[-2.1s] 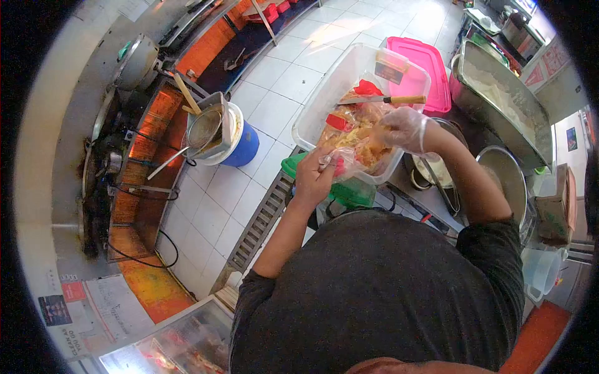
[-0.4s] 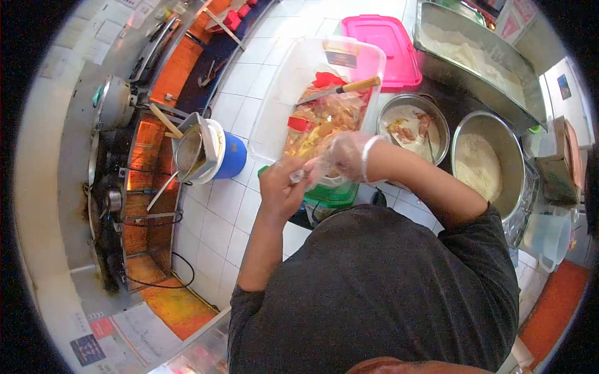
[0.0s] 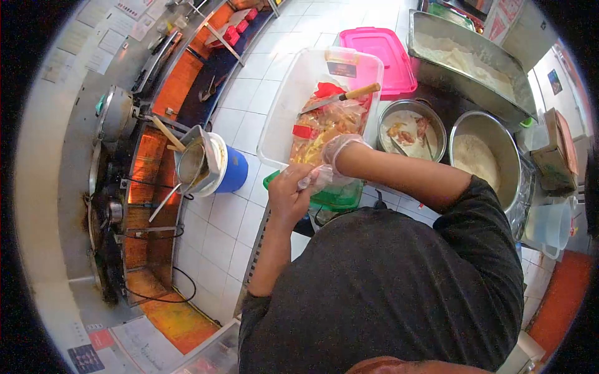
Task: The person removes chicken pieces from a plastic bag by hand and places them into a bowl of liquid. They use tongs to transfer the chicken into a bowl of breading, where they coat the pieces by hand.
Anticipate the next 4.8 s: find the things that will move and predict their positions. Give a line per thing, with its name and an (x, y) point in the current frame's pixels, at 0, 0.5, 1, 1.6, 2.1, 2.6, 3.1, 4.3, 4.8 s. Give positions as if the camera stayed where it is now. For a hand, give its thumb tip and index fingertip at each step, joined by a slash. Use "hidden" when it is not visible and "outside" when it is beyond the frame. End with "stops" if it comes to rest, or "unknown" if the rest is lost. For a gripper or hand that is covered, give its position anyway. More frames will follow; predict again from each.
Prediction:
plastic bag with red print: (323, 175) (324, 174) (321, 167) (333, 157) (331, 133) (394, 110) (429, 107) (441, 112) (446, 113)
raw chicken piece: hidden hidden (349, 129) (445, 124) (417, 125) hidden hidden hidden hidden
raw chicken portion: hidden hidden (335, 160) (335, 160) (328, 142) (405, 128) (425, 114) (415, 125) (404, 141)
left hand: (315, 175)/(313, 169) (313, 170)/(311, 166) (297, 162)/(300, 164) (308, 145)/(310, 148) (299, 96)/(303, 101) (454, 61)/(442, 53) (419, 89)/(418, 81) (410, 119)/(411, 113) (427, 122)/(413, 101)
right hand: (335, 170)/(337, 162) (338, 169)/(340, 164) (371, 137)/(353, 120) (460, 133)/(445, 111) (419, 126)/(418, 113) (435, 109)/(399, 131) (455, 88)/(444, 89) (445, 71)/(438, 62) (447, 63)/(440, 60)

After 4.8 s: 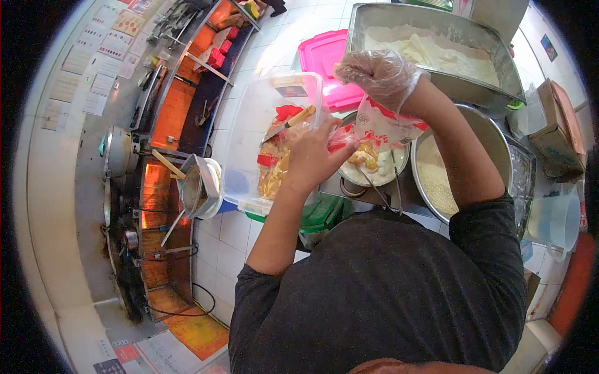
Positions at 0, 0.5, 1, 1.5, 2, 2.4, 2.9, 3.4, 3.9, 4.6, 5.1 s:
plastic bag with red print: (382, 126) (317, 175) (245, 241) (285, 237) (304, 234) stops
metal tongs: (387, 187) (387, 187) (387, 187) (387, 187) (368, 176) (356, 170) (371, 175) (364, 187) (355, 179) (384, 168) (366, 174)
left hand: (352, 145)/(337, 123) (268, 186)/(269, 185) (217, 266)/(224, 268) (278, 243)/(280, 249) (293, 232)/(296, 232) (280, 244)/(281, 245) (281, 260)/(279, 261) (292, 259)/(290, 258) (293, 264)/(291, 264) (294, 261)/(293, 260) (290, 260)/(288, 260)
right hand: (344, 76)/(342, 72) (319, 106)/(313, 94) (342, 137)/(344, 136) (324, 142)/(327, 135) (376, 190)/(389, 177) (369, 194)/(388, 185) (400, 192)/(414, 188) (394, 193)/(405, 184) (387, 181)/(392, 175) (394, 172)/(407, 170) (390, 181)/(399, 170)

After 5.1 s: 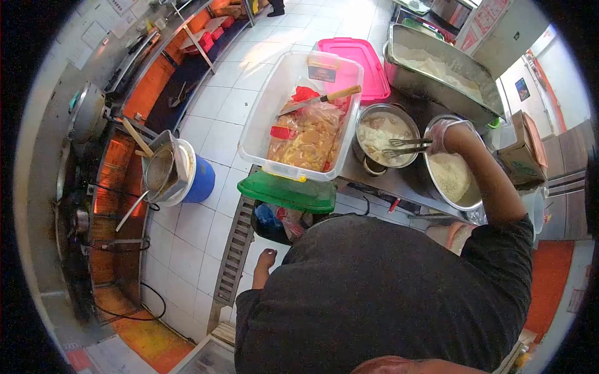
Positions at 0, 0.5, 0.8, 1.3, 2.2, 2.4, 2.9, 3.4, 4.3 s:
clear plastic chicken bag: (312, 137) (312, 137) (312, 137) (312, 137) (312, 137) (312, 137) (307, 141) (301, 131) (327, 124)
knife with wooden handle: (320, 99) (320, 99) (320, 99) (320, 99) (337, 95) (353, 89) (361, 91) (331, 122) (304, 137)
metal tongs: (410, 146) (397, 149) (400, 141) (427, 157) stops
left hand: (277, 251)/(272, 252) (277, 252)/(272, 252) (274, 241)/(270, 240) (272, 200)/(268, 195) (291, 154)/(289, 151) (324, 120)/(320, 119) (327, 115)/(324, 105) (284, 107)/(284, 107) (312, 120)/(318, 113)
right hand: (431, 152)/(433, 146) (414, 153)/(416, 152) (418, 148)/(419, 147) (408, 139)/(406, 129) (353, 102)/(350, 99) (376, 98)/(372, 94) (388, 101)/(387, 99) (360, 128)/(359, 141) (323, 160)/(322, 164)

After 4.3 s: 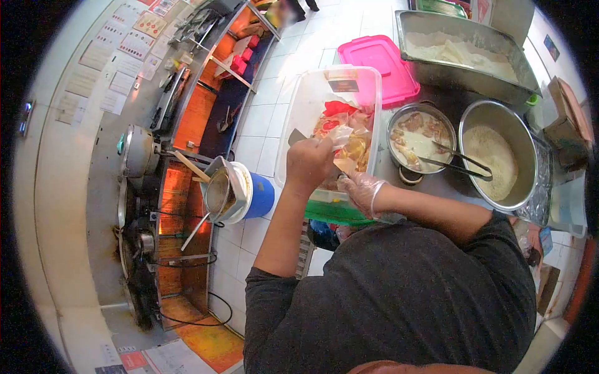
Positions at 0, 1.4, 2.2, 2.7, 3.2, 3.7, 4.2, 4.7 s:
clear plastic chicken bag: (346, 147) (313, 178) (327, 166) (333, 161) (337, 161) (326, 166) (317, 171) (320, 171)
knife with wooden handle: (332, 159) (346, 120) stops
raw chicken piece: hidden hidden (363, 139) (435, 161) (423, 121) hidden hidden hidden
left hand: (326, 149)/(330, 141) (300, 187)/(295, 191) (291, 165)/(302, 171) (312, 158)/(320, 157) (317, 157)/(322, 164) (303, 169)/(309, 172) (285, 173)/(297, 177) (284, 172)/(296, 175)
right hand: (344, 185)/(347, 187) (327, 180)/(333, 171) (356, 157)/(347, 131) (440, 160)/(399, 143) (419, 129)/(422, 122) (352, 172)/(351, 171) (329, 187)/(325, 180) (350, 182)/(342, 176)

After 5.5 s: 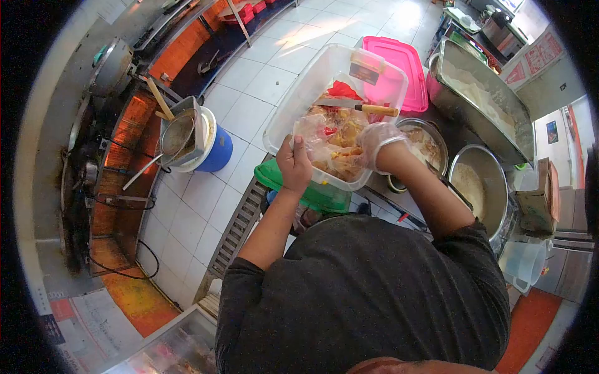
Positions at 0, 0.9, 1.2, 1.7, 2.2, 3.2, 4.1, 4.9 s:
clear plastic chicken bag: (328, 150) (324, 149) (321, 149) (328, 149) (330, 148) (336, 135) (430, 126) (445, 131)
long raw chicken piece: (348, 152) (344, 156) (342, 155) (402, 184) (416, 147) hidden hidden hidden
clump of raw chicken pieces: hidden hidden hidden (343, 151) (343, 151) (344, 152) (396, 132) (409, 141)
left hand: (297, 135)/(305, 145) (299, 136)/(304, 139) (294, 135)/(301, 148) (294, 135)/(301, 142) (292, 135)/(301, 141) (308, 155)/(290, 133) (422, 112)/(408, 109) (443, 117)/(431, 117)
right hand: (368, 152)/(371, 149) (360, 152)/(359, 148) (356, 154)/(359, 149) (423, 202)/(438, 137) (428, 147)/(429, 125) (350, 119)/(341, 108) (450, 124)/(442, 129) (451, 135)/(446, 131)

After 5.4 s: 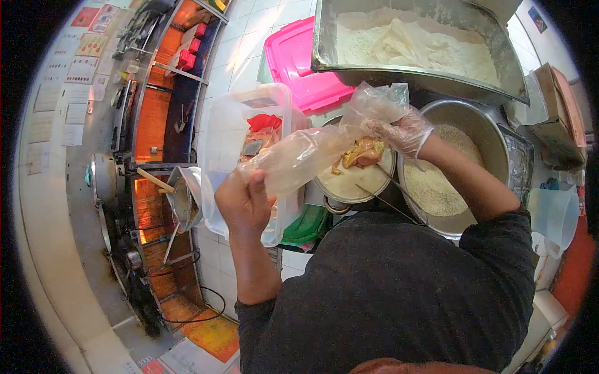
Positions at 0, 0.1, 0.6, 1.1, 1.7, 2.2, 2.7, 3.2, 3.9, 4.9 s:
clear plastic chicken bag: (318, 145) (300, 157) (216, 269) (266, 247) hidden hidden hidden hidden hidden hidden
metal tongs: hidden hidden hidden hidden (368, 199) (378, 158) (378, 156) (367, 155) (344, 151) (369, 143)
green bin lid: (305, 227) (305, 227) (305, 227) (305, 227) (305, 227) (295, 229) (296, 240) stops
clump of raw chicken pieces: (361, 153) (361, 153) (361, 153) (361, 153) (361, 153) (361, 153) (361, 153) (346, 146) (337, 160) (344, 161)
left hand: (261, 170)/(261, 173) (228, 195)/(242, 185) (218, 284)/(204, 261) (266, 247)/(261, 245) (276, 239)/(278, 238) (309, 251)/(308, 248) (324, 276)/(321, 278) (316, 256)/(314, 258) (319, 262)/(318, 262) (322, 261)/(321, 261)
right hand: (368, 127)/(361, 113) (358, 132)/(349, 119) (230, 290)/(217, 280) (256, 234)/(253, 223) (380, 226)/(399, 203) (407, 146)/(399, 124) (412, 145)/(417, 137) (399, 150)/(399, 146) (369, 148)/(373, 130) (405, 129)/(406, 122)

